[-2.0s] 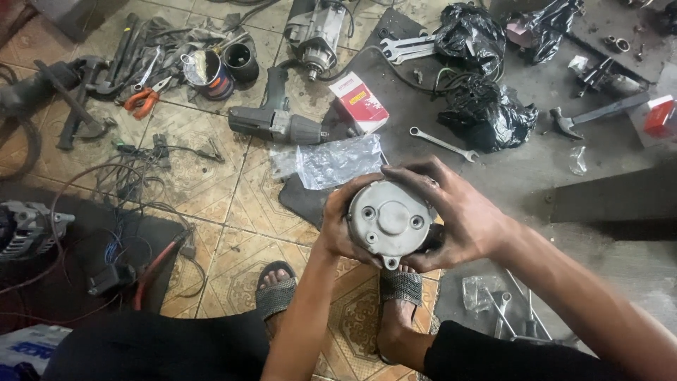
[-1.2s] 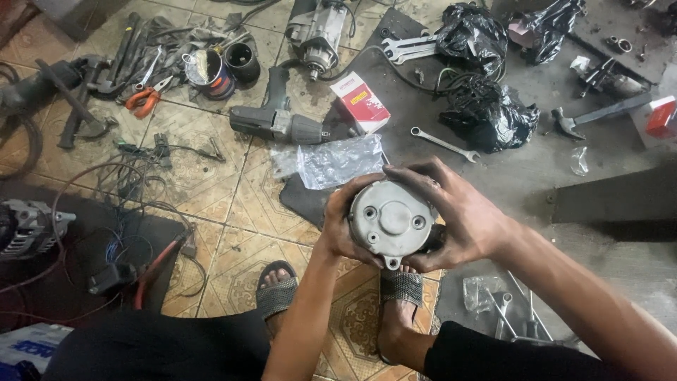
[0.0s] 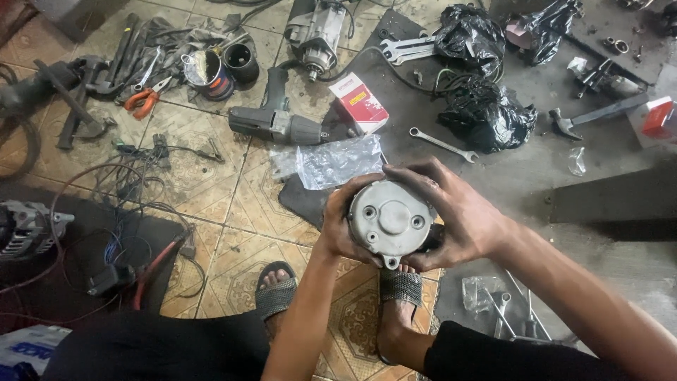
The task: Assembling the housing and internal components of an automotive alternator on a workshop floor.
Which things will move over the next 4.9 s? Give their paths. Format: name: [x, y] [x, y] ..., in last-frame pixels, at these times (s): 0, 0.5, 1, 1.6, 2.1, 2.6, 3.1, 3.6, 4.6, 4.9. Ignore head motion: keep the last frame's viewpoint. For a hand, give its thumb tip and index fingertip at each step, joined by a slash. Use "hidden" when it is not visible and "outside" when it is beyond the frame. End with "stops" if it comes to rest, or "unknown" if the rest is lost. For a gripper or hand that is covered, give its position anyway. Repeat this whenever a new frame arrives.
dark cylindrical motor assembly with bearing: [396, 228] [396, 227] [397, 226] [397, 226] [396, 223] [395, 220] [395, 220] [382, 225] [379, 230] [381, 225]
left hand: [376, 262]/[377, 179] [377, 264]/[376, 180] [377, 263]/[376, 180] [377, 264]/[375, 180] [374, 266]/[363, 179] [372, 260]/[371, 178] [372, 258]/[373, 176] [363, 221]/[380, 180] [353, 242]/[384, 188] [351, 236]/[383, 189]
right hand: [408, 264]/[392, 169] [408, 264]/[393, 169] [408, 263]/[393, 169] [407, 265]/[393, 169] [411, 264]/[388, 173] [412, 263]/[388, 171] [410, 263]/[390, 166] [387, 280]/[356, 196] [389, 282]/[355, 211] [391, 288]/[355, 224]

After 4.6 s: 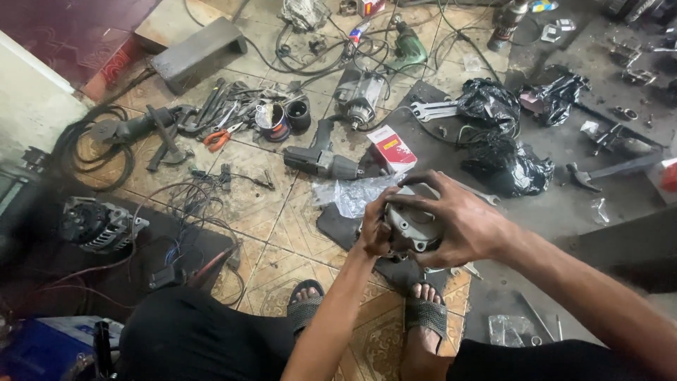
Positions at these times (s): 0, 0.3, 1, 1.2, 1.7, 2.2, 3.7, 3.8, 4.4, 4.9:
round silver metal end cover: [417, 217] [417, 216] [506, 148] [494, 195] [506, 270] hidden hidden hidden hidden hidden
left hand: [388, 227]/[413, 195] [385, 228]/[412, 199] [433, 249]/[402, 187] [435, 241]/[405, 192] [435, 239]/[405, 190] [435, 242]/[404, 190] [431, 250]/[406, 197] [431, 249]/[405, 194] [434, 249]/[401, 192] [408, 254]/[392, 199]
right hand: [415, 263]/[391, 201] [417, 264]/[391, 207] [536, 117]/[509, 126] [475, 182]/[491, 183] [502, 265]/[500, 251] [492, 279]/[493, 259] [426, 242]/[417, 186] [429, 241]/[423, 186] [439, 244]/[431, 191] [424, 251]/[419, 196]

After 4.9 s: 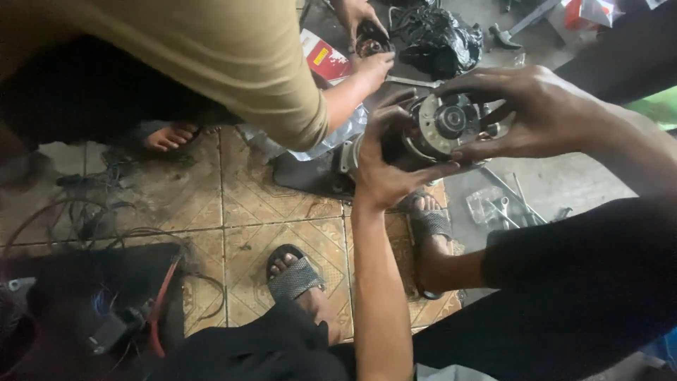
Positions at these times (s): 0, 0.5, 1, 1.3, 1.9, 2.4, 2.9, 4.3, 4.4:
left hand: [450, 169]/[407, 107] [457, 164]/[418, 120] [457, 162]/[418, 111] [457, 164]/[414, 111] [448, 169]/[408, 101] [417, 141]/[413, 102] [413, 140]/[410, 104] [402, 129]/[405, 105] [402, 130]/[404, 104]

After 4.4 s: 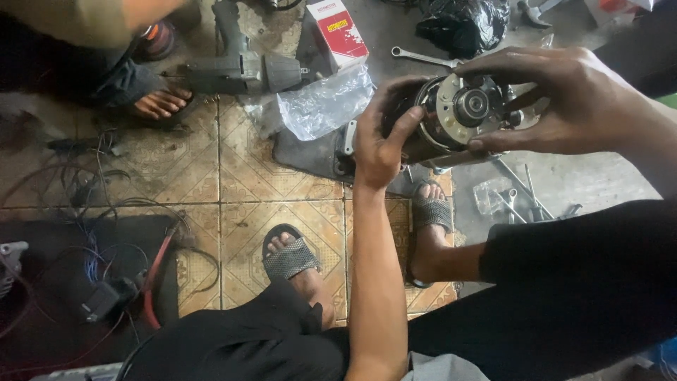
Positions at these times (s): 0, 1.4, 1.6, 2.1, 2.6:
left hand: [416, 110]/[421, 81] [429, 122]/[426, 83] stops

